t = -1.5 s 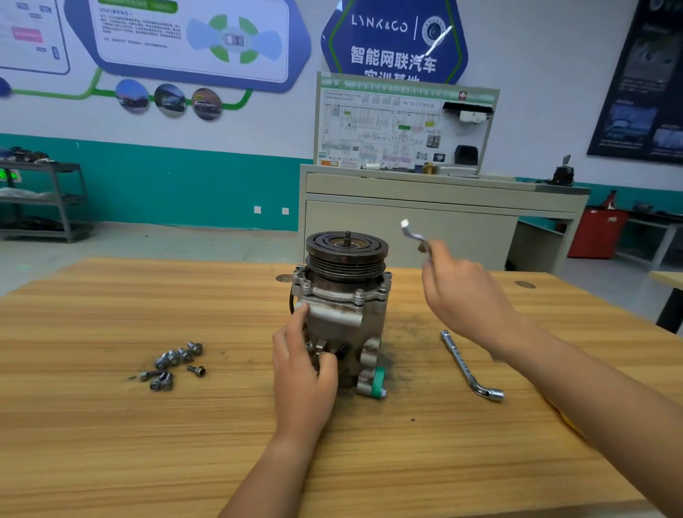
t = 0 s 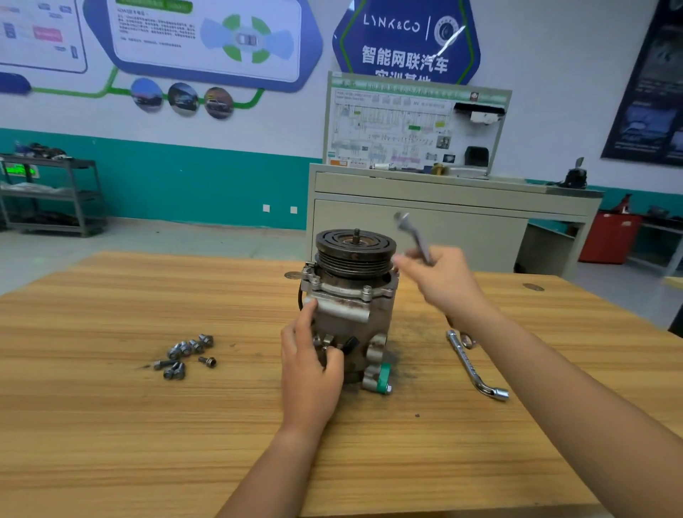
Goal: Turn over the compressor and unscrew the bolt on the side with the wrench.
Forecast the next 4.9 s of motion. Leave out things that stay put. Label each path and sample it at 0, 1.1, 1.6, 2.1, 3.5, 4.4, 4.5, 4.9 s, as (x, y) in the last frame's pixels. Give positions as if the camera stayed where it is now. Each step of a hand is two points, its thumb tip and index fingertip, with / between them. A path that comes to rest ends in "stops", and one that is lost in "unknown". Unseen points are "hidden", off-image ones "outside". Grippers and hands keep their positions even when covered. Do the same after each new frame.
metal compressor with black pulley: (350, 312) (351, 308) (351, 308) (351, 308) (335, 318) (339, 311) stops
silver offset ring wrench: (438, 278) (376, 356) (379, 347) (399, 340) (406, 336) (434, 310) (435, 309) (460, 293)
left hand: (332, 347)/(322, 298) (168, 343)/(161, 347) (170, 343)/(168, 337) (245, 268)/(249, 257) (325, 314)/(292, 267) (289, 281)/(292, 263) (287, 287)/(288, 268) (304, 305)/(289, 268)
right hand: (393, 251)/(394, 259) (356, 318)/(345, 343) (358, 334)/(365, 366) (381, 334)/(373, 357) (363, 319)/(380, 342) (421, 294)/(406, 281) (420, 292)/(408, 277) (427, 283)/(415, 277)

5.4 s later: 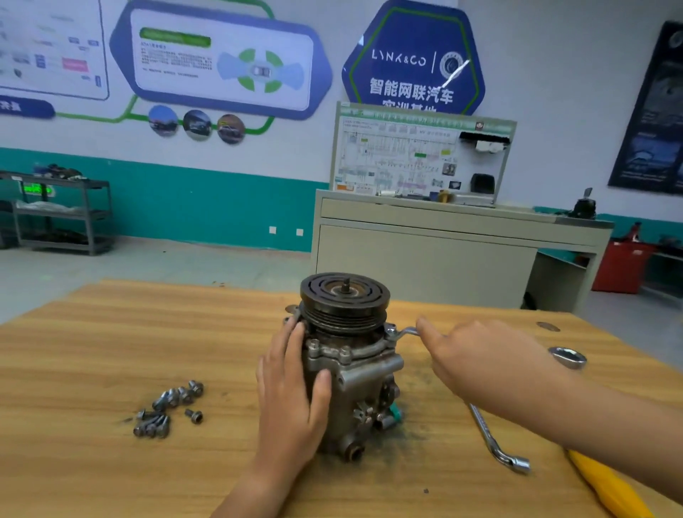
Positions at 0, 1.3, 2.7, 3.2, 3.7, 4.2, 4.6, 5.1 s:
silver offset ring wrench: (480, 344) (482, 344) (466, 339) (480, 341) (479, 340) (423, 310) (464, 343) (480, 351)
left hand: (320, 364)/(300, 319) (294, 376)/(284, 399) (299, 379)/(285, 336) (336, 386)/(307, 325) (361, 378)/(302, 314) (358, 377)/(308, 320) (361, 378)/(308, 321) (355, 373)/(307, 321)
right hand: (436, 340)/(404, 299) (455, 335)/(419, 314) (436, 333)/(430, 327) (439, 330)/(428, 326) (434, 334)/(440, 332) (423, 308)/(415, 302) (456, 335)/(449, 331) (439, 339)/(450, 358)

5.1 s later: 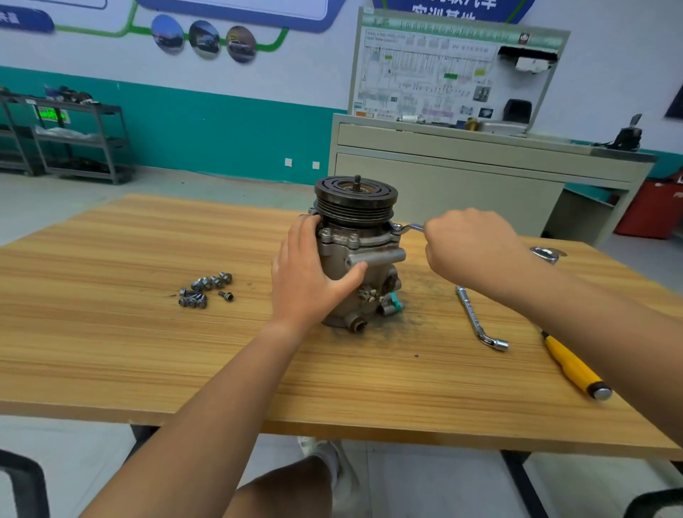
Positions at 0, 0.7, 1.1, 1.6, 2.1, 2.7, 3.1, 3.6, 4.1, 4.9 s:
silver offset ring wrench: (475, 240) (420, 207) (467, 241) (470, 237) (473, 240) (471, 231) (466, 224) (447, 178) (477, 244) (425, 207)
left hand: (362, 259)/(320, 215) (364, 258)/(318, 214) (363, 257)/(317, 214) (364, 258)/(318, 212) (362, 258)/(318, 214) (365, 258)/(319, 213) (362, 260)/(318, 213) (363, 262)/(319, 213) (350, 275)/(318, 214) (315, 270)/(294, 240)
right hand: (439, 232)/(447, 246) (423, 212)/(413, 206) (453, 235)/(454, 242) (442, 233)/(440, 241) (449, 236)/(438, 239) (451, 225)/(440, 230) (448, 222)/(441, 221) (435, 181)/(432, 175) (454, 237)/(429, 219) (426, 210)/(415, 208)

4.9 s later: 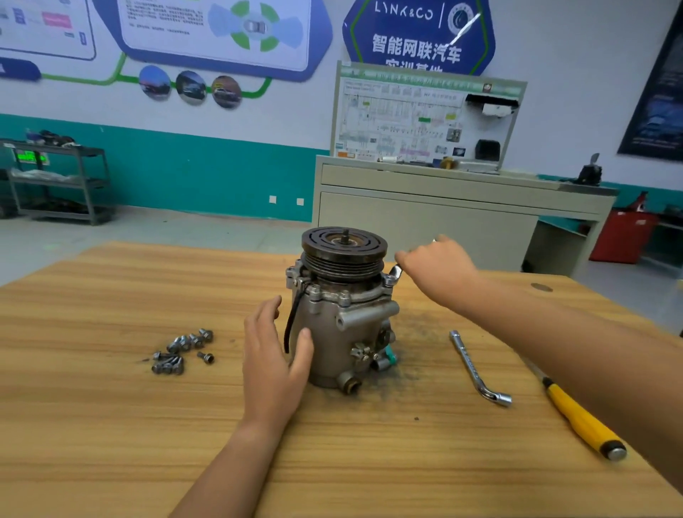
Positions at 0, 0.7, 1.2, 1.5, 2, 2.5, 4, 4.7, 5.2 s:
silver offset ring wrench: (415, 256) (451, 298) (449, 285) (447, 283) (442, 256) (452, 242) (453, 294) (410, 250) (449, 264)
left hand: (304, 329)/(281, 296) (291, 329)/(294, 340) (296, 329)/(300, 330) (297, 327)/(301, 334) (294, 328)/(302, 336) (291, 328)/(297, 342) (294, 326)/(297, 339) (292, 323)/(296, 333) (291, 325)/(298, 333)
right hand: (417, 259)/(405, 256) (439, 290)/(422, 275) (448, 282)/(408, 254) (439, 278)/(408, 270) (432, 262)/(410, 248) (436, 241)/(439, 238) (447, 296)/(429, 284) (414, 261)/(399, 252) (440, 264)/(435, 266)

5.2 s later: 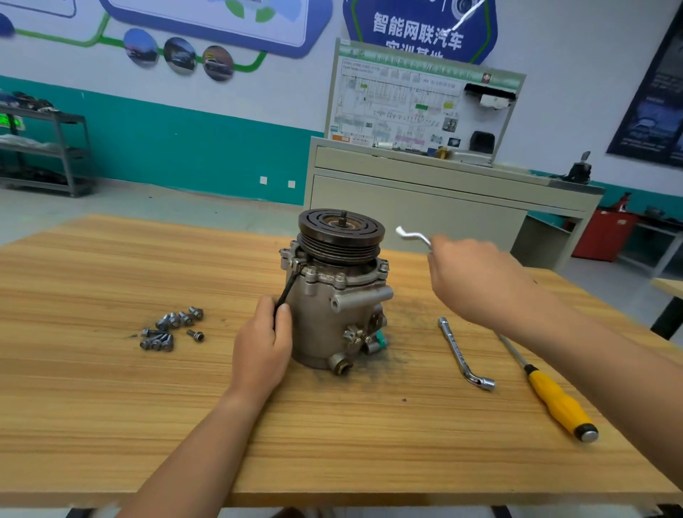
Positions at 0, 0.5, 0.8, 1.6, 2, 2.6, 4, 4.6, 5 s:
silver offset ring wrench: (445, 251) (440, 263) (399, 239) (443, 271) (457, 248) (443, 246) (437, 292) (462, 285) (451, 264)
right hand: (436, 251)/(431, 253) (418, 270)/(420, 274) (405, 245)/(393, 243) (429, 273)/(421, 279) (430, 251)/(429, 257) (426, 241)/(428, 255) (421, 279)/(417, 283) (438, 274)/(424, 274) (437, 269)/(426, 263)

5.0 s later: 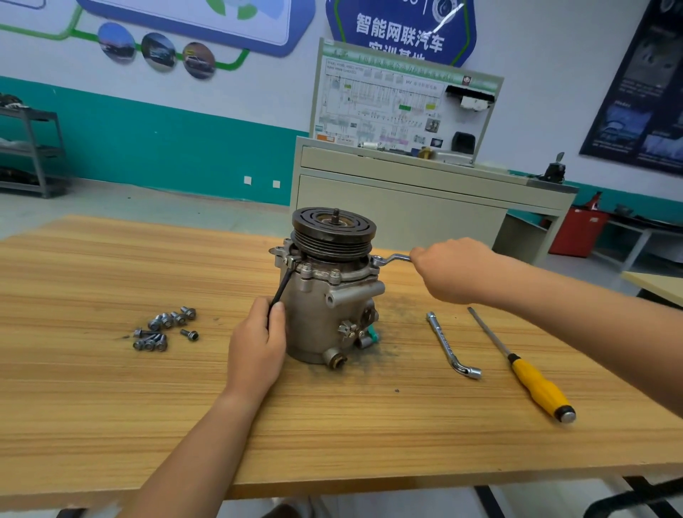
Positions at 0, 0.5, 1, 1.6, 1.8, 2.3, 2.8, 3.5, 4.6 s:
silver offset ring wrench: (440, 260) (396, 224) (435, 280) (442, 249) (391, 238) (440, 280) (450, 271) (403, 239) (449, 275)
left hand: (276, 304)/(283, 317) (277, 303)/(284, 315) (277, 303)/(283, 315) (279, 301)/(258, 266) (289, 303)/(269, 265) (316, 324)/(283, 268) (322, 320)/(284, 260) (331, 325)/(317, 270) (330, 326)/(315, 277)
right hand: (427, 265)/(416, 260) (397, 221)/(387, 214) (426, 276)/(417, 273) (426, 249)/(414, 243) (399, 241)/(388, 238) (429, 271)/(415, 259) (421, 269)/(412, 269) (405, 240)/(391, 237) (426, 267)/(397, 245)

